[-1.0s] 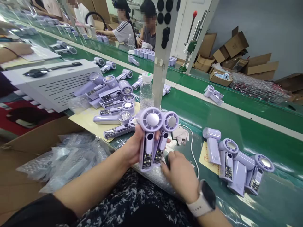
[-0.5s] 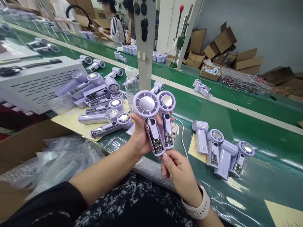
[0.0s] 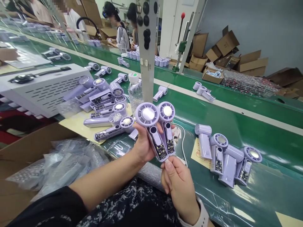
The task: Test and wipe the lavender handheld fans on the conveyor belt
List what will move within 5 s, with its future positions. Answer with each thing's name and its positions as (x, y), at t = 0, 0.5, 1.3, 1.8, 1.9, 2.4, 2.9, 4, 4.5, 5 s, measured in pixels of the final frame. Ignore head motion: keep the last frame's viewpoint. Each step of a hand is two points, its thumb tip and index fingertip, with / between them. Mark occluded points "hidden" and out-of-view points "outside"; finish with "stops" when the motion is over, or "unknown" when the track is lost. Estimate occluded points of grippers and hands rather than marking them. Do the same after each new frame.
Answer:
lavender handheld fan: (152, 129) (143, 124) (150, 129) (163, 131) (163, 137) (173, 142) (170, 139) (169, 136) (176, 147) (182, 152)
lavender handheld fan: (168, 125) (159, 124) (161, 121) (204, 146) (206, 149) (197, 150) (199, 153) (201, 153) (198, 160) (204, 163)
white charging cable: (183, 146) (182, 143) (183, 139) (180, 180) (180, 180) hidden hidden hidden hidden hidden
left hand: (136, 122)/(162, 134) (128, 113)/(151, 130) (140, 128)/(159, 130) (163, 138)/(169, 130) (169, 153)/(174, 136) (177, 160)/(178, 149) (174, 151)/(173, 143) (173, 151)/(174, 141) (184, 162)/(174, 143) (182, 151)/(181, 148)
right hand: (166, 158)/(160, 170) (166, 155)/(163, 169) (178, 149)/(173, 147) (195, 154)/(192, 148) (198, 158)/(194, 150) (191, 160)/(187, 153) (195, 160)/(188, 157) (199, 158)/(191, 157) (209, 161)/(197, 155) (213, 162)/(202, 157)

